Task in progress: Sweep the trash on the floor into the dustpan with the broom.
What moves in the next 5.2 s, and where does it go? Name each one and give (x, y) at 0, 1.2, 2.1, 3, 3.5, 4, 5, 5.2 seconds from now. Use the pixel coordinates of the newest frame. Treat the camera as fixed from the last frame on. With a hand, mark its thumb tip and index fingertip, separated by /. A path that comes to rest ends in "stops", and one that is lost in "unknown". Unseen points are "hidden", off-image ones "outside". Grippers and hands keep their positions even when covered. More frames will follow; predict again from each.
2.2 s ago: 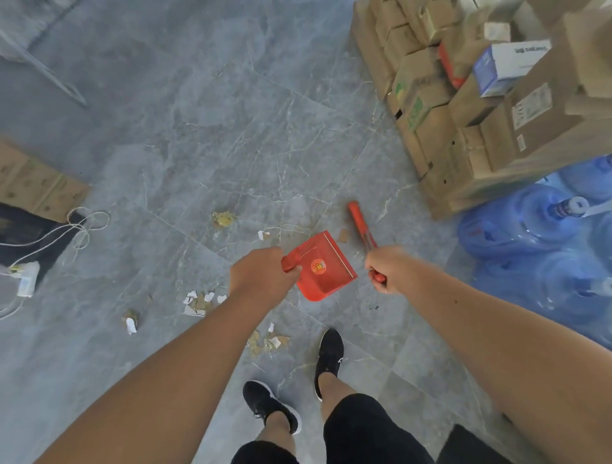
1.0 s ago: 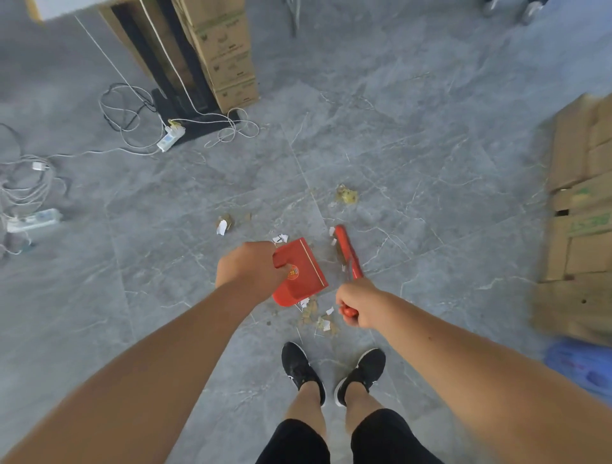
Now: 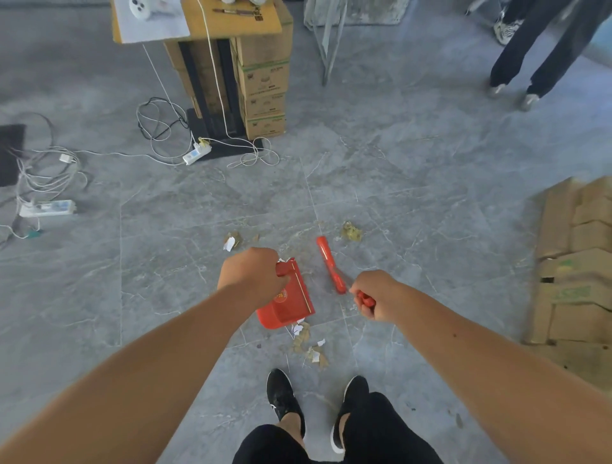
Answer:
red dustpan: (286, 299) (421, 180) (371, 242) (310, 296) (271, 193) (268, 214) (331, 311) (287, 287)
red broom: (333, 266) (422, 157) (364, 219) (291, 233) (250, 155) (242, 189) (267, 257) (224, 237)
left hand: (287, 271)/(270, 275) (409, 172)/(398, 180) (351, 241)/(346, 257) (274, 289)/(269, 315) (249, 203)/(250, 220) (257, 236)/(266, 256) (334, 339)/(353, 360) (294, 311)/(312, 328)
right hand: (356, 299)/(354, 292) (434, 182)/(426, 181) (393, 251)/(389, 246) (330, 249)/(326, 246) (279, 176)/(276, 177) (287, 203)/(284, 205) (314, 251)/(311, 254) (275, 236)/(273, 237)

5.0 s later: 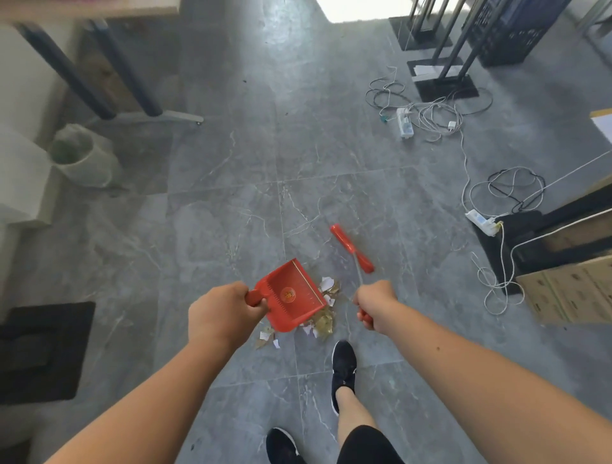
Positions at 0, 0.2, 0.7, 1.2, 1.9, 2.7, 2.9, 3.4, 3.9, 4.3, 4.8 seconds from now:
red dustpan: (289, 296) (317, 253) (357, 212) (349, 219) (269, 326) (177, 441) (163, 456) (167, 459) outside outside outside
red broom: (353, 250) (373, 211) (394, 181) (376, 191) (320, 276) (247, 363) (240, 370) (226, 391) (211, 405) (158, 411) (163, 410)
pile of paper and cardboard scraps: (314, 325) (314, 325) (314, 325) (314, 325) (314, 325) (268, 354) (258, 364) (235, 399) outside outside outside
left hand: (261, 294)/(239, 310) (293, 257)/(274, 272) (329, 219)/(315, 231) (318, 233)/(305, 246) (226, 346)/(204, 370) (129, 459)/outside outside outside outside outside outside
right hand: (359, 301)/(357, 300) (376, 261)/(376, 261) (395, 213)/(390, 217) (386, 232)/(381, 230) (338, 334)/(336, 337) (261, 439)/(262, 428) (260, 450)/(263, 436) (256, 445)/(253, 439) (246, 437)/(241, 434) (203, 450)/(197, 449) (204, 426)/(205, 424)

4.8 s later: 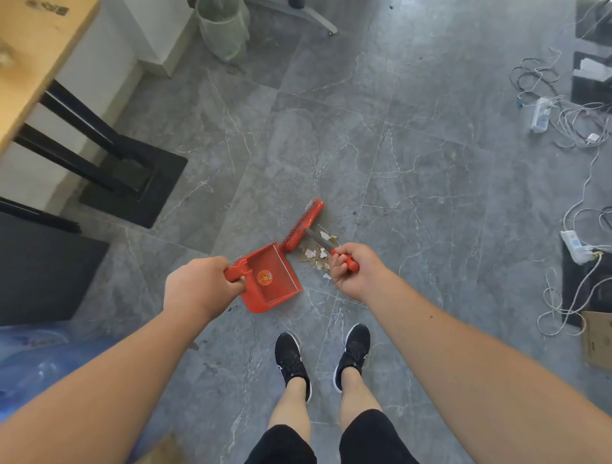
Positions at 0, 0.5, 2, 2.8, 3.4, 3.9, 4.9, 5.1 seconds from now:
red dustpan: (267, 277) (282, 279) (220, 284) (317, 296) (346, 309) (329, 298) (308, 292) (302, 290)
red broom: (305, 227) (325, 239) (232, 225) (328, 236) (364, 242) (398, 219) (382, 236) (371, 239)
left hand: (240, 273)/(220, 283) (249, 270)/(227, 282) (187, 280)/(166, 297) (292, 277)/(271, 285) (325, 290)/(302, 298) (307, 287)/(287, 298) (283, 288)/(265, 299) (284, 286)/(264, 297)
right hand: (333, 255)/(335, 253) (361, 260)/(362, 258) (275, 247)/(276, 247) (374, 265)/(372, 266) (410, 256)/(408, 255) (414, 263)/(412, 260) (385, 294)/(380, 291) (376, 300)/(373, 298)

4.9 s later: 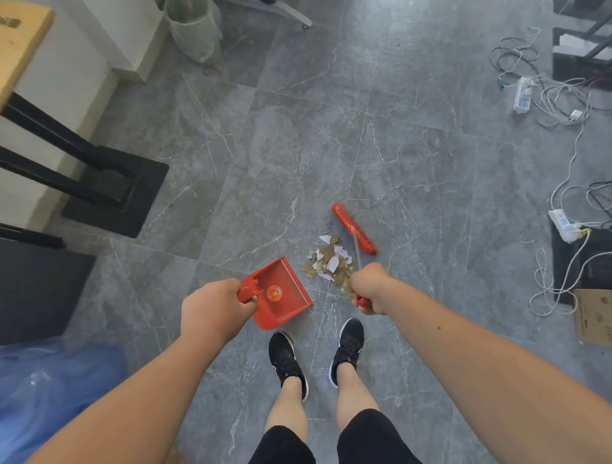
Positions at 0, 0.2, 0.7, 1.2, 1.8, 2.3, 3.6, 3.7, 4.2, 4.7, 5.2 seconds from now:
red dustpan: (277, 293) (271, 292) (297, 272) (298, 272) (300, 276) (280, 292) (287, 307) (294, 310) (326, 333) (323, 336) (294, 329)
red broom: (354, 231) (342, 234) (328, 240) (313, 249) (315, 251) (334, 234) (340, 292) (348, 296) (391, 317) (408, 310) (368, 311)
pile of paper and cardboard scraps: (331, 263) (331, 263) (327, 264) (313, 272) (307, 277) (287, 287) (287, 293) (290, 293) (308, 306) (307, 308) (294, 308)
left hand: (251, 291)/(232, 304) (252, 289)/(231, 302) (283, 280)/(265, 291) (280, 274)/(263, 283) (272, 278)/(254, 291) (246, 289)/(226, 303) (251, 301)/(229, 311) (258, 305)/(236, 316) (291, 322)/(269, 332) (277, 313)/(253, 319) (261, 313)/(238, 319)
right hand: (359, 289)/(355, 287) (350, 296)/(349, 294) (339, 308)/(335, 305) (340, 315)/(339, 308) (360, 310)/(360, 306) (363, 289)/(361, 288) (396, 329)/(401, 332) (399, 330)/(403, 331) (443, 355)/(450, 358) (418, 370)/(412, 373) (359, 374)/(357, 367)

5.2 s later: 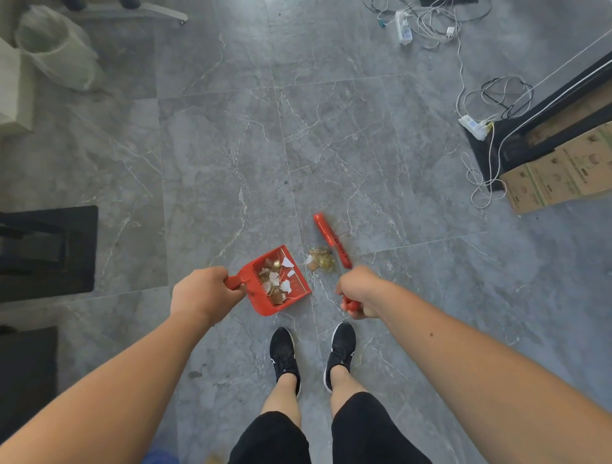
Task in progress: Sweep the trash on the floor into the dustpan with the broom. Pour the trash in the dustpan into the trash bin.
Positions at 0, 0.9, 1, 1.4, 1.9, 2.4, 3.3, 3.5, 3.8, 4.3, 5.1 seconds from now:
red dustpan: (274, 280) (261, 291) (260, 294) (260, 300) (250, 302) (245, 304) (257, 291) (263, 272) (267, 234) (212, 153) outside
red broom: (333, 241) (266, 276) (269, 276) (279, 268) (297, 271) (260, 289) (285, 253) (287, 235) (291, 189) (209, 83) outside
pile of paper and cardboard scraps: (275, 280) (260, 294) (259, 297) (259, 304) (251, 306) (244, 306) (257, 294) (264, 273) (270, 234) (213, 149) outside
left hand: (239, 279)/(219, 293) (230, 297)/(212, 310) (232, 299)/(212, 314) (229, 298)/(207, 315) (215, 307)/(195, 323) (209, 318)/(191, 335) (216, 293)/(199, 317) (213, 276)/(200, 303) (204, 231)/(190, 260) (137, 133)/(120, 154) outside
right hand: (345, 294)/(343, 292) (311, 320)/(311, 318) (312, 318)/(311, 317) (319, 302)/(318, 300) (312, 320)/(309, 317) (291, 334)/(288, 335) (325, 277)/(326, 278) (332, 253)/(332, 252) (336, 205)/(332, 200) (261, 87)/(255, 80) outside

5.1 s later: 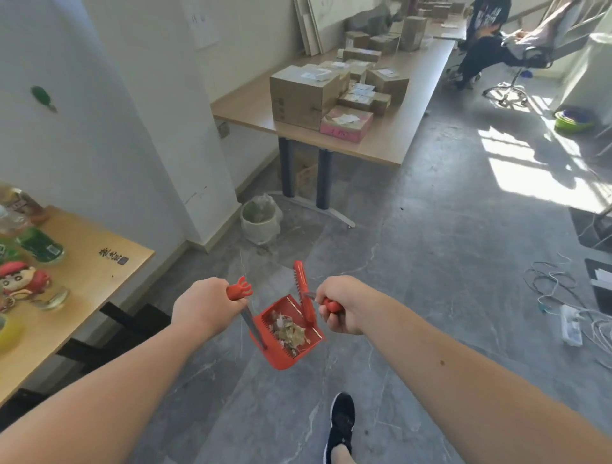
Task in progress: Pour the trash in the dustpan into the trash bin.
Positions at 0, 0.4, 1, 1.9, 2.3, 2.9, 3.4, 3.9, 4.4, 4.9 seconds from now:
red dustpan: (286, 332) (295, 230) (262, 149) (262, 114) (266, 122) (265, 122) (266, 119) (270, 111) (265, 105) (266, 103)
red broom: (305, 293) (307, 191) (278, 114) (281, 105) (284, 108) (285, 112) (288, 111) (291, 109) (288, 100) (286, 98)
pile of paper and cardboard scraps: (288, 332) (300, 219) (265, 135) (269, 99) (273, 106) (277, 111) (285, 115) stops
left hand: (245, 296)/(227, 306) (256, 209)/(242, 217) (235, 138)/(223, 144) (263, 124)/(255, 126) (271, 136)/(264, 138) (270, 139)/(267, 141) (271, 144)/(269, 144) (269, 136)/(270, 134) (258, 131)/(262, 124) (259, 121)/(261, 119)
right hand: (322, 304)/(322, 298) (329, 201)/(329, 196) (298, 118)/(295, 116) (301, 116)/(299, 113) (303, 118)/(300, 118) (302, 122)/(298, 123) (303, 121)/(299, 121) (303, 116)/(299, 115) (298, 105)/(296, 102) (295, 101)/(293, 97)

